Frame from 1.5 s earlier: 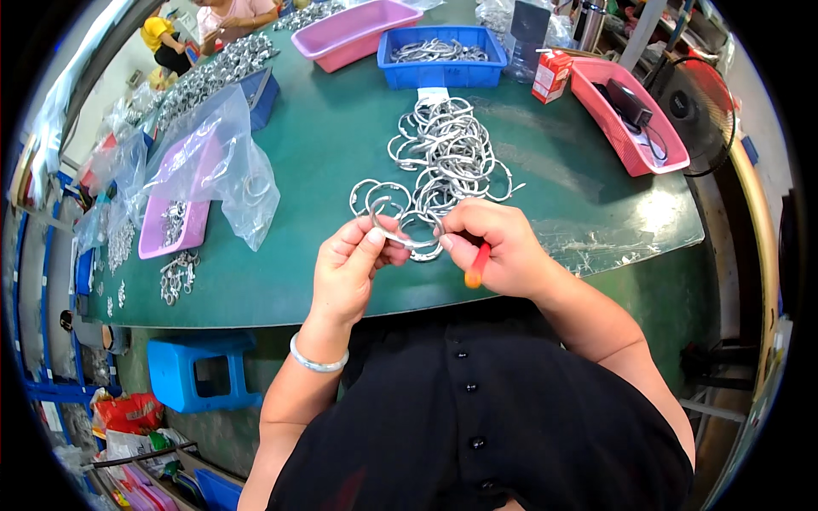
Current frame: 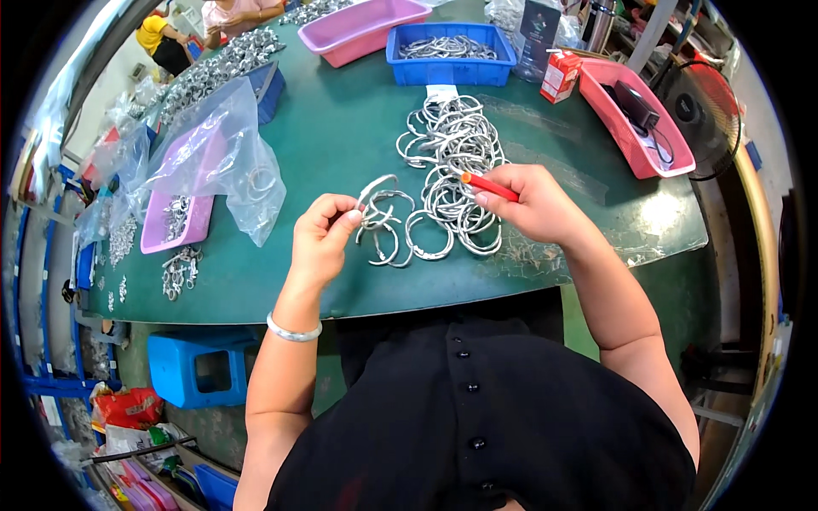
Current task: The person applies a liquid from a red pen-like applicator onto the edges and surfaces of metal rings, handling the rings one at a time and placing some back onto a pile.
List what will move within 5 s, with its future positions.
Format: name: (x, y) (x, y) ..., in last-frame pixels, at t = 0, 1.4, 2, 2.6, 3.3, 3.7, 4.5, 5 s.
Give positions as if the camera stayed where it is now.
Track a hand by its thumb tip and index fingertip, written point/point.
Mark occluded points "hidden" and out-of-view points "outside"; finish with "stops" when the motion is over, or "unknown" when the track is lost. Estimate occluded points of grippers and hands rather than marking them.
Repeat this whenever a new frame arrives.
red pencil-like applicator: (491, 188) (487, 156) (490, 178) (511, 175) (538, 239) (540, 245) (534, 246) (533, 245)
open silver metal ring: (381, 201) (393, 213) stops
open silver metal ring: hidden (430, 213) (428, 214) (414, 218) stops
left hand: (358, 214)/(359, 208) (389, 229)/(418, 226) (399, 229)/(414, 226) (391, 231)/(401, 233) unknown
right hand: (478, 200)/(485, 201) (455, 191)/(460, 202) (456, 197)/(456, 207) (472, 187)/(461, 197) (463, 252)/(473, 247) (467, 251)/(475, 245) (470, 248)/(469, 237) (465, 254)/(472, 248)

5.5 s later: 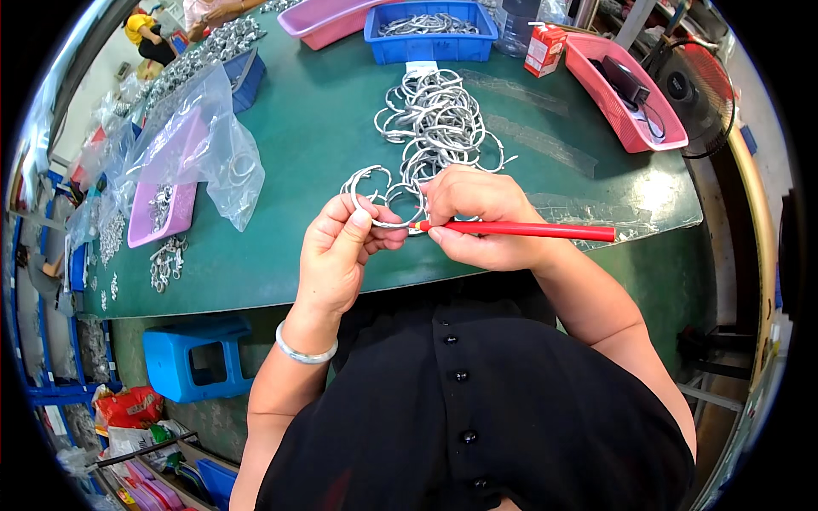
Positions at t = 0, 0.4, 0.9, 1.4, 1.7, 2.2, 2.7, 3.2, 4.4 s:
red pencil-like applicator: (514, 229) (513, 223) (515, 227) (543, 190) (516, 188) (511, 180) (510, 189) (512, 185) (515, 205)
open silver metal ring: (387, 198) (385, 197) (386, 194) (380, 191) (387, 193) (400, 200) (402, 201) (407, 197) (399, 210)
right hand: (440, 231)/(446, 224) (440, 226)/(445, 221) (439, 229)/(445, 221) (480, 175)/(466, 169) (445, 165)/(433, 154) (437, 176)/(432, 163) (439, 179)/(431, 164) (442, 176)/(435, 164) (446, 202)/(438, 170)

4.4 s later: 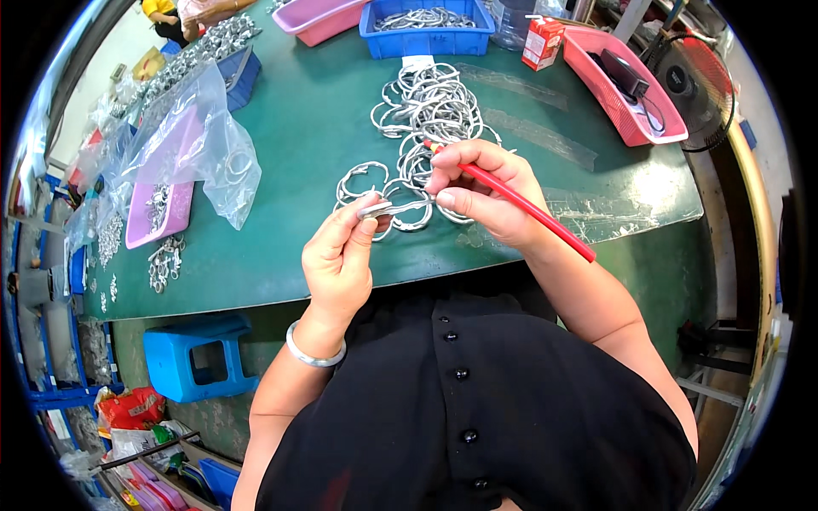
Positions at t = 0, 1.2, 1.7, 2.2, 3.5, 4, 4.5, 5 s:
red pencil-like applicator: (514, 199) (511, 204) (505, 169) (511, 175) (384, 182) (462, 183) (468, 192) (485, 197)
open silver metal ring: (363, 184) (363, 184) (363, 184) (363, 184) (345, 160) (356, 190) (383, 209) (370, 201)
open silver metal ring: (396, 206) (400, 208) (401, 196) (375, 193) hidden hidden hidden hidden
left hand: (370, 220)/(374, 195) (371, 219)/(394, 208) (354, 208)/(378, 213) (334, 205)/(353, 210) (162, 195)/(159, 184) (315, 193)/(330, 175) (350, 210)/(365, 209) (337, 206)/(351, 206)
right hand: (444, 197)/(435, 165) (425, 194)/(418, 167) (434, 172)/(430, 164) (437, 167)/(432, 160) (365, 154)/(361, 145) (388, 167)/(391, 149) (400, 168)/(392, 155) (413, 189)/(407, 173)

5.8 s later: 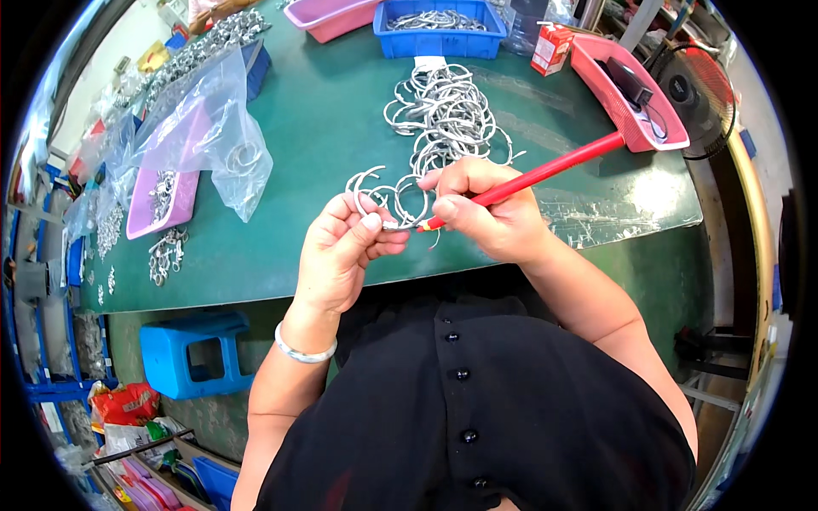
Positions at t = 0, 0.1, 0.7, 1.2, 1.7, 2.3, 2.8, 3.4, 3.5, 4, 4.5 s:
red pencil-like applicator: (521, 183) (518, 176) (513, 186) (531, 167) (505, 196) (509, 188) (510, 188) (507, 218) (507, 212) (485, 231) (465, 261)
open silver metal ring: (390, 203) (391, 205) (395, 215) (386, 199) (388, 201) (399, 202) (399, 204) (357, 242) (354, 242) (345, 243) (351, 236)
left hand: (373, 213)/(373, 206) (375, 215)/(375, 209) (381, 221)/(380, 212) (370, 214)/(369, 205) (372, 217)/(371, 207) (346, 211)/(382, 205) (353, 215)/(383, 207) (362, 216)/(373, 208) (360, 216)/(371, 208) (350, 215)/(363, 208) (357, 213)/(368, 211)
right hand: (437, 205)/(448, 211) (429, 207)/(447, 215) (422, 218)/(443, 222) (454, 164)/(456, 179) (431, 183)/(425, 167) (433, 187)/(430, 167) (433, 187)/(430, 167) (433, 204)/(425, 185) (437, 197)/(429, 182) (434, 209)/(426, 191) (406, 266)/(400, 226)

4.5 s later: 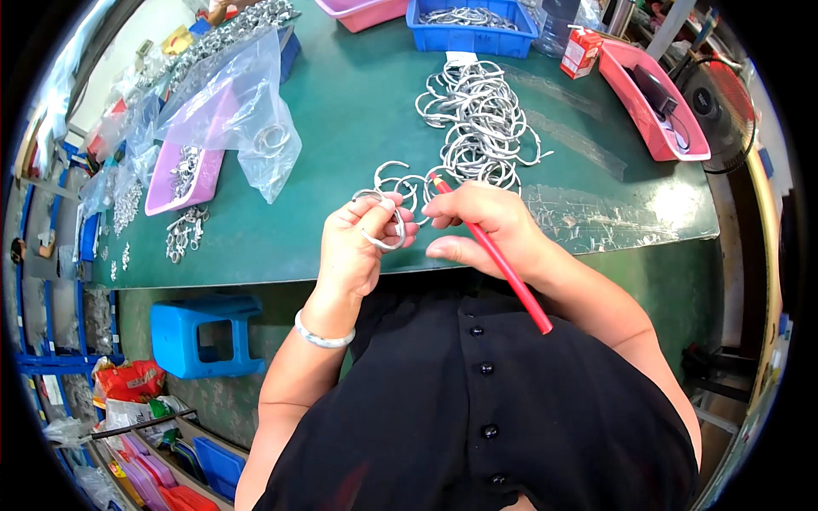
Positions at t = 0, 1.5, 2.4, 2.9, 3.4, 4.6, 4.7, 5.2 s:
red pencil-like applicator: (493, 253) (439, 224) (487, 191) (522, 195) (525, 209) (539, 166) stops
open silver metal ring: (396, 181) (396, 181) (409, 171) (420, 184) (423, 181) (424, 190) stops
left hand: (386, 199)/(397, 198) (196, 81)/(185, 78) (370, 191)/(380, 161) (390, 193)/(400, 188) (393, 197)/(405, 191) (400, 198)/(408, 200) stops
right hand: (434, 255)/(431, 214) (418, 204)/(408, 192) (434, 183)/(426, 158) (470, 168)/(462, 159) (467, 182)/(464, 174) (456, 198)/(472, 196) stops

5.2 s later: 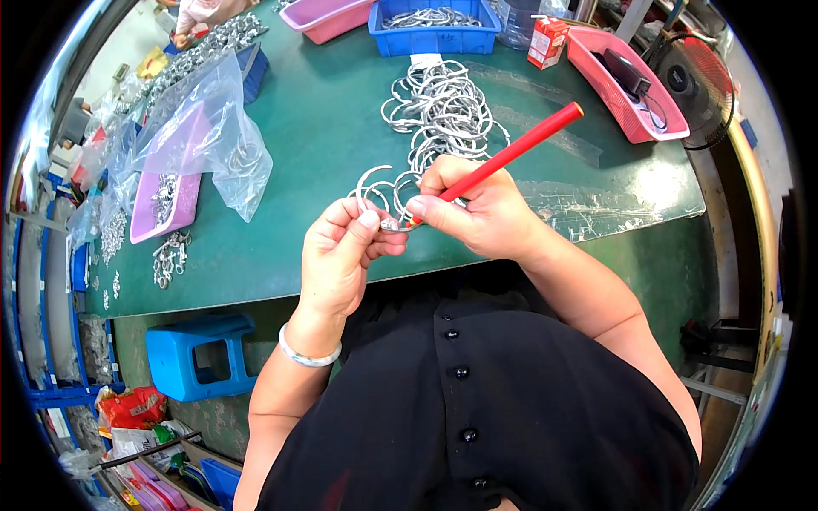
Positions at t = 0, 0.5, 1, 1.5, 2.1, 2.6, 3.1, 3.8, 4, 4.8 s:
red pencil-like applicator: (497, 162) (498, 162) (499, 166) (514, 194) (504, 194) (480, 245) (468, 260) (479, 237) (476, 231) (419, 244)
open silver metal ring: (390, 201) (389, 201) (391, 201) (385, 196) (396, 193) (379, 216) (352, 232) (338, 240) (298, 223) hidden
right hand: (416, 208)/(433, 204) (419, 206)/(436, 204) (418, 202)/(432, 202) (444, 165)/(434, 154) (431, 190)/(426, 170) (422, 232)/(410, 195) (412, 243)/(399, 205) (431, 206)/(424, 184) (426, 204)/(417, 189) (400, 222)/(389, 219)

